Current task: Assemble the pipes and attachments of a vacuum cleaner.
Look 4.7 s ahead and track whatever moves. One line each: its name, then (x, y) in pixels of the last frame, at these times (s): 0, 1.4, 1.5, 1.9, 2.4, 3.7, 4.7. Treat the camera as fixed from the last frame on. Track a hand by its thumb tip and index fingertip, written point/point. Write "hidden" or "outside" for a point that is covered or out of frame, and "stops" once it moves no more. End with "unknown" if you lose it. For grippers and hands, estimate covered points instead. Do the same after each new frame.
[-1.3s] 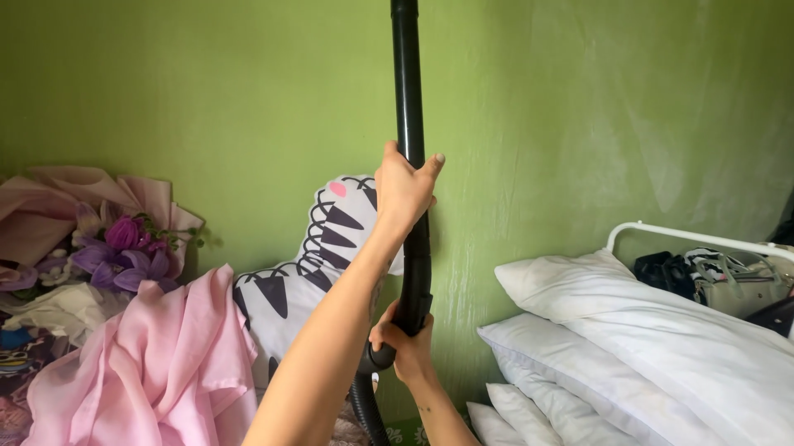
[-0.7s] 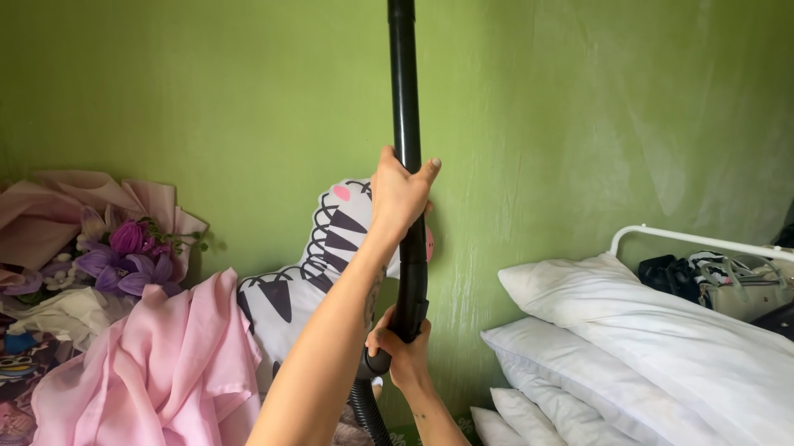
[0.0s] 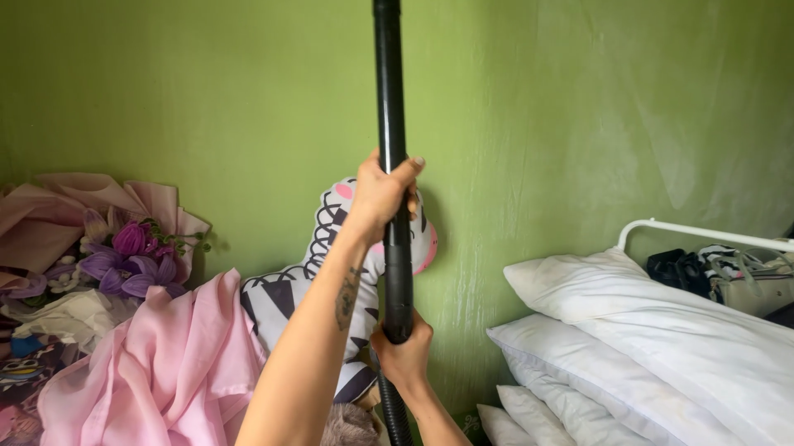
black vacuum wand with hose: (395, 186) (393, 176) (397, 178) (391, 174) (345, 163) (348, 164) (331, 169)
left hand: (421, 159)/(404, 164) (419, 156)/(405, 162) (421, 153)/(407, 159) (420, 148)/(403, 153) (371, 154)/(358, 160) (365, 173)/(356, 175) (352, 176)/(344, 176)
right hand: (378, 330)/(383, 327) (377, 325)/(382, 324) (381, 321)/(385, 321) (372, 323)/(376, 323) (347, 324)/(352, 316) (342, 326)/(350, 321) (328, 326)/(336, 318)

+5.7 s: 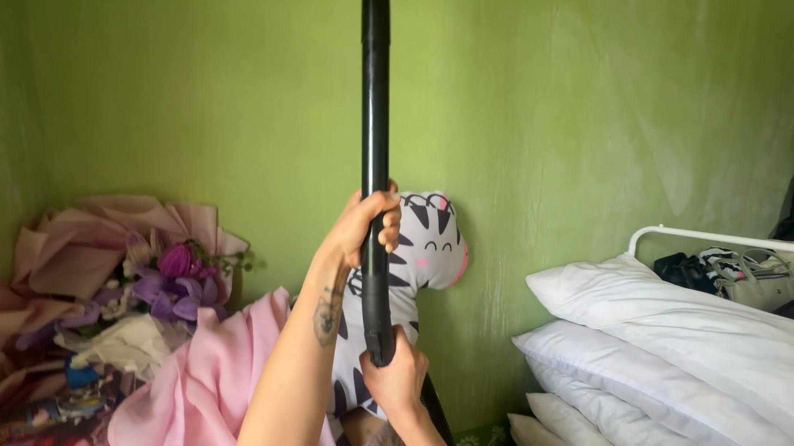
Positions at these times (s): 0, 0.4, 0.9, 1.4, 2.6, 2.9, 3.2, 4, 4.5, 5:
black vacuum wand with hose: (375, 188) (374, 181) (379, 184) (382, 184) (378, 191) (386, 179) (383, 184) (370, 187) (389, 169) (352, 168)
left hand: (395, 197)/(392, 194) (394, 188)/(391, 183) (403, 196)/(397, 191) (408, 192)/(398, 191) (402, 201)/(393, 204) (409, 192)/(402, 195) (407, 198)/(400, 199) (395, 197)/(389, 203) (414, 166)/(406, 173) (377, 172)/(368, 179)
right hand: (373, 350)/(384, 344) (382, 338)/(391, 333) (380, 340)/(389, 341) (383, 341)/(392, 341) (374, 354)/(383, 352) (375, 344)/(383, 338) (374, 350)/(383, 346) (374, 351)/(384, 346) (385, 334)/(391, 321) (365, 339)/(373, 335)

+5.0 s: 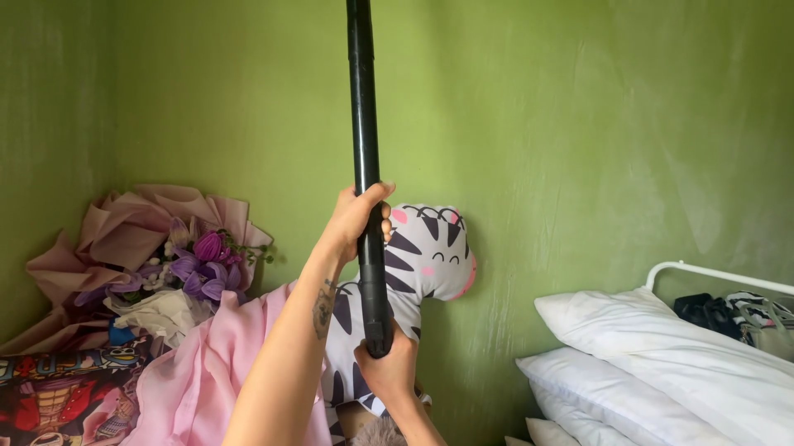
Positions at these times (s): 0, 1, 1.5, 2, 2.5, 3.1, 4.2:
left hand: (390, 186)/(381, 191) (373, 181)/(338, 140) (376, 181)/(339, 140) (372, 184)/(340, 140) (379, 187)/(345, 143) (381, 189)/(348, 146) (381, 184)/(347, 139)

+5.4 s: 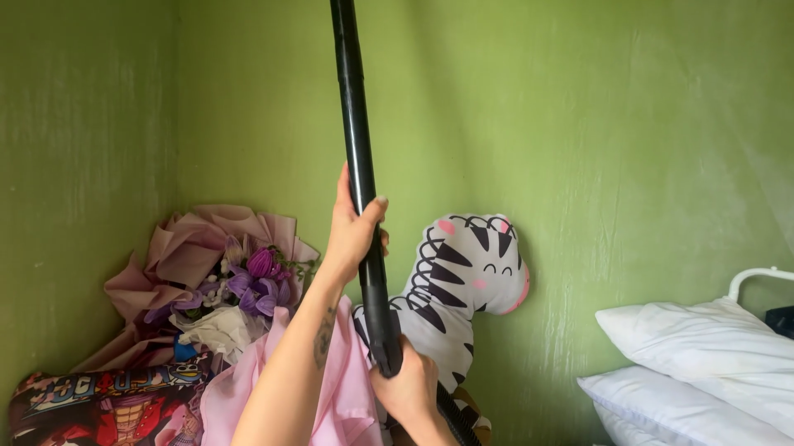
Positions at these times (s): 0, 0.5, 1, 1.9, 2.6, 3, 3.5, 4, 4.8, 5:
right hand: (381, 362)/(386, 350) (385, 368)/(392, 361) (385, 353)/(395, 349) (379, 360)/(386, 348) (375, 349)/(386, 343) (376, 350)/(387, 344) (377, 350)/(387, 344) (376, 361)/(383, 351) (384, 358)/(389, 351) (382, 372)/(388, 366)

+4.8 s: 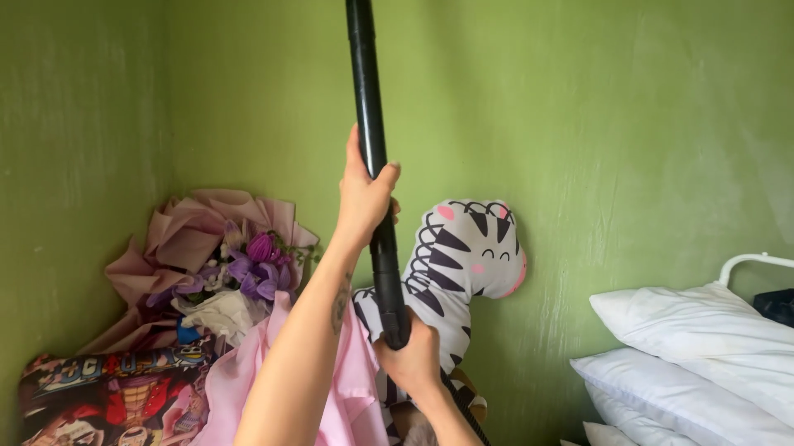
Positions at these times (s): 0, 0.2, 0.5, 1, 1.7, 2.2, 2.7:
black vacuum wand with hose: (376, 171) (371, 185) (374, 164) (357, 159) (360, 180) (356, 174) (360, 179)
left hand: (393, 171)/(356, 127) (394, 189)/(356, 142) (393, 160)/(351, 105) (375, 160)/(337, 114) (378, 181)/(348, 132) (375, 172)/(340, 129) (376, 170)/(339, 127)
right hand: (385, 340)/(391, 333) (384, 354)/(390, 348) (386, 334)/(393, 330) (373, 332)/(376, 317) (372, 348)/(382, 337) (373, 334)/(380, 320) (377, 337)/(381, 328)

